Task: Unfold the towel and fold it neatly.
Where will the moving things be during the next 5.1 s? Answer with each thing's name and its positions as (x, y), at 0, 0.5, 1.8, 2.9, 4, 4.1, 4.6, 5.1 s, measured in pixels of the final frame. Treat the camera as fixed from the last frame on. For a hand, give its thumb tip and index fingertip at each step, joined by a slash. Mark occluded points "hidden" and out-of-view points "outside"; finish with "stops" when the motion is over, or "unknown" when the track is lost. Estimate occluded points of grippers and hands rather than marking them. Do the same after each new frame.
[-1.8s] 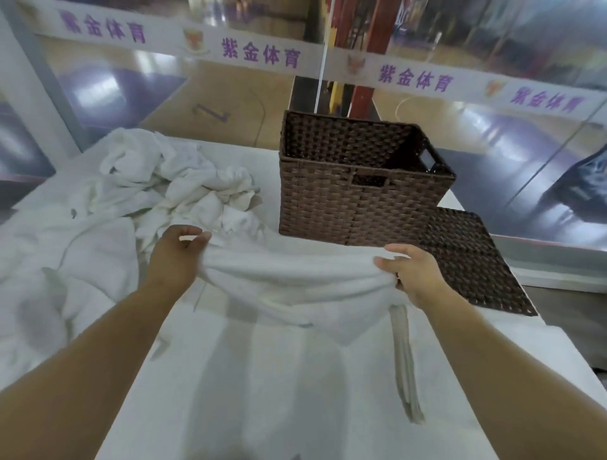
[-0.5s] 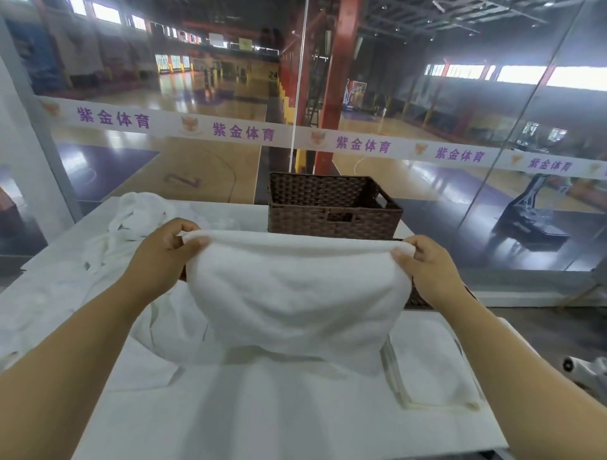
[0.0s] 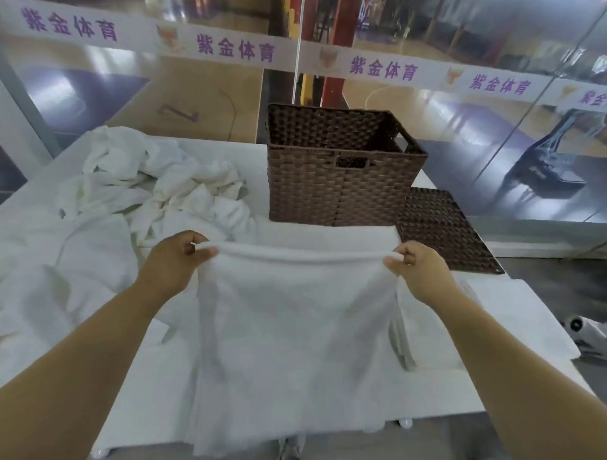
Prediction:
white towel: (296, 337) (308, 311) (301, 315) (301, 316) (297, 319) (297, 319) (298, 316) (298, 322)
left hand: (216, 246)/(208, 251) (251, 240)/(240, 227) (268, 389)/(272, 365) (270, 375)/(265, 369) (252, 387)/(251, 379) (255, 390)/(251, 381) (252, 368)/(245, 371) (218, 379)/(234, 369)
right hand: (385, 257)/(393, 263) (369, 244)/(370, 239) (344, 357)/(342, 343) (332, 390)/(343, 368) (360, 403)/(352, 394) (349, 403)/(350, 387) (361, 402)/(358, 386) (371, 372)/(370, 366)

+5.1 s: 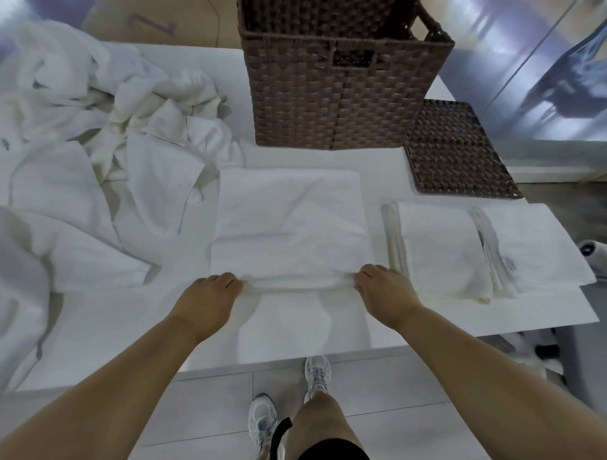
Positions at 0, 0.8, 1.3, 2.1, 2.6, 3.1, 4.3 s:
white towel: (290, 256) (308, 252) (300, 160) (288, 301) (292, 272) (287, 272) (301, 244)
left hand: (208, 316)/(223, 305) (169, 128)/(163, 137) (146, 7)/(164, 9) (215, 315)/(227, 314) (218, 240)/(235, 231) (238, 232)/(242, 226) (271, 235)/(264, 244)
right hand: (369, 304)/(368, 299) (453, 168)/(464, 169) (494, 37)/(468, 13) (383, 318)/(378, 320) (366, 239)/(353, 239) (347, 226)/(348, 228) (324, 214)/(316, 188)

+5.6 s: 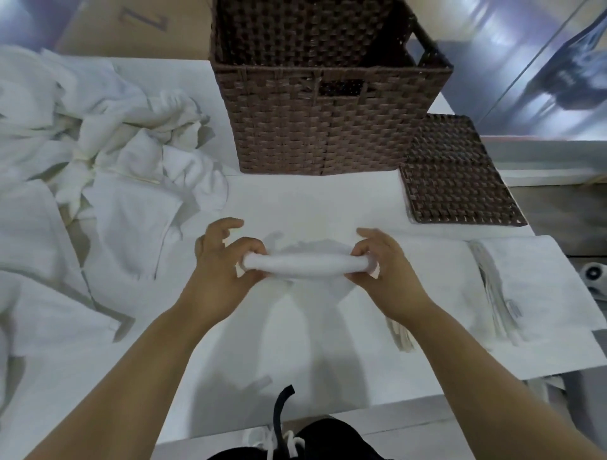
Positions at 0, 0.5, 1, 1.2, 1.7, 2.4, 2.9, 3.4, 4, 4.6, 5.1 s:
white towel: (306, 265) (299, 311) (298, 309) (300, 316) (349, 292) (445, 290) (443, 281) stops
larger white towel: (38, 294) (38, 294) (38, 294) (38, 294) (38, 294) (38, 294) (38, 294) (38, 294) outside (124, 300) (139, 305)
left hand: (267, 269)/(268, 258) (262, 274)/(249, 255) (272, 322)/(253, 309) (278, 336)/(260, 330) (321, 308)/(314, 305) (405, 294)/(392, 277) (275, 283)/(264, 272) (64, 345)/(42, 318) outside (120, 312)/(142, 285) (82, 301)/(81, 269)
right hand: (347, 273)/(350, 259) (355, 273)/(371, 251) (336, 328)/(351, 308) (337, 340)/(350, 332) (394, 308)/(401, 306) (499, 275)/(503, 267) (353, 262)/(353, 242) (163, 290)/(173, 273) (96, 300)/(100, 302) (266, 238)/(259, 232) (148, 297)/(180, 269)

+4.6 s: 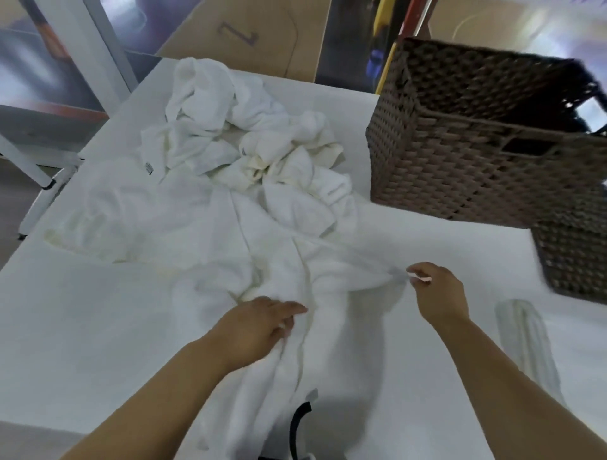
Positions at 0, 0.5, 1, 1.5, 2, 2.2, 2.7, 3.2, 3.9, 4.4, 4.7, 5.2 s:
larger white towel: (266, 304) (274, 310) (311, 324) (333, 346) (352, 368) (377, 385) (431, 406) outside outside (380, 434) (379, 389) (378, 322)
left hand: (289, 321)/(311, 300) (242, 297)/(242, 266) (266, 289)/(264, 268) (287, 335)/(280, 294) (249, 305)/(240, 313) (237, 304)/(204, 295) (252, 420)/(238, 340) (83, 445)/(128, 393) outside (247, 401)/(244, 397) (297, 318)/(292, 314) (351, 254)/(343, 227)
right hand: (416, 277)/(407, 269) (304, 311)/(324, 287) (413, 305)/(420, 318) (408, 346)/(416, 337) (471, 319)/(487, 330) (534, 303)/(548, 308) outside outside outside outside (597, 381)/(593, 387) (514, 291)/(524, 267)

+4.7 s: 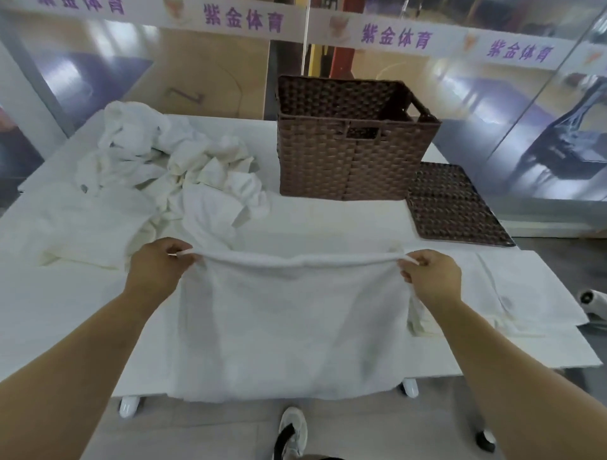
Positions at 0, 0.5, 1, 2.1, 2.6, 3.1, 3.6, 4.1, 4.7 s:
larger white towel: (292, 327) (299, 289) (299, 289) (299, 289) (299, 292) (295, 289) (309, 245) (292, 291) (291, 293)
left hand: (196, 253)/(192, 252) (249, 220)/(242, 203) (273, 285)/(269, 257) (272, 329)/(271, 328) (262, 317)/(270, 308) (260, 287)/(263, 277) (233, 201)/(254, 204) (223, 328)/(237, 316) (244, 316)/(243, 315)
right hand: (404, 260)/(401, 264) (372, 230)/(381, 215) (348, 289)/(350, 260) (334, 330)/(342, 316) (332, 334)/(344, 315) (375, 286)/(369, 285) (391, 219)/(373, 211) (369, 320)/(357, 325) (341, 353)/(353, 334)

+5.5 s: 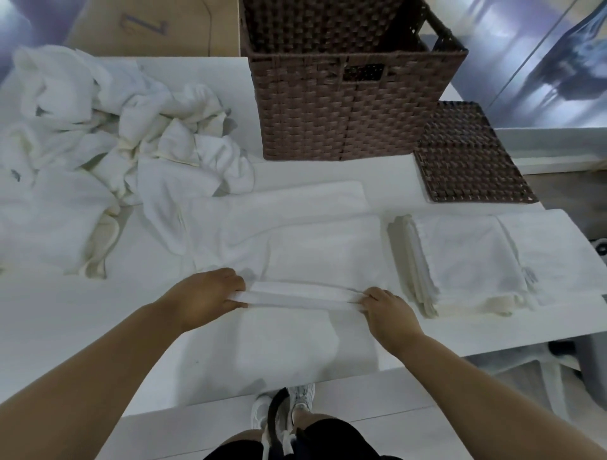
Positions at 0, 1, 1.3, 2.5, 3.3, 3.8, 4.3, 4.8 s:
larger white towel: (285, 280) (278, 203) (268, 278) (312, 367) (298, 317) (296, 309) (292, 314) (296, 290)
left hand: (250, 298)/(244, 290) (96, 144)/(98, 124) (53, 214)/(105, 178) (190, 438)/(206, 432) (215, 288)/(224, 274) (228, 268)/(235, 255) (256, 292)/(272, 267) (265, 264)/(266, 263)
right hand: (367, 315)/(366, 313) (457, 152)/(501, 134) (472, 216)/(480, 172) (425, 390)/(428, 395) (374, 265)/(374, 273) (363, 251)/(364, 251) (342, 293)/(344, 279) (336, 255)/(322, 232)

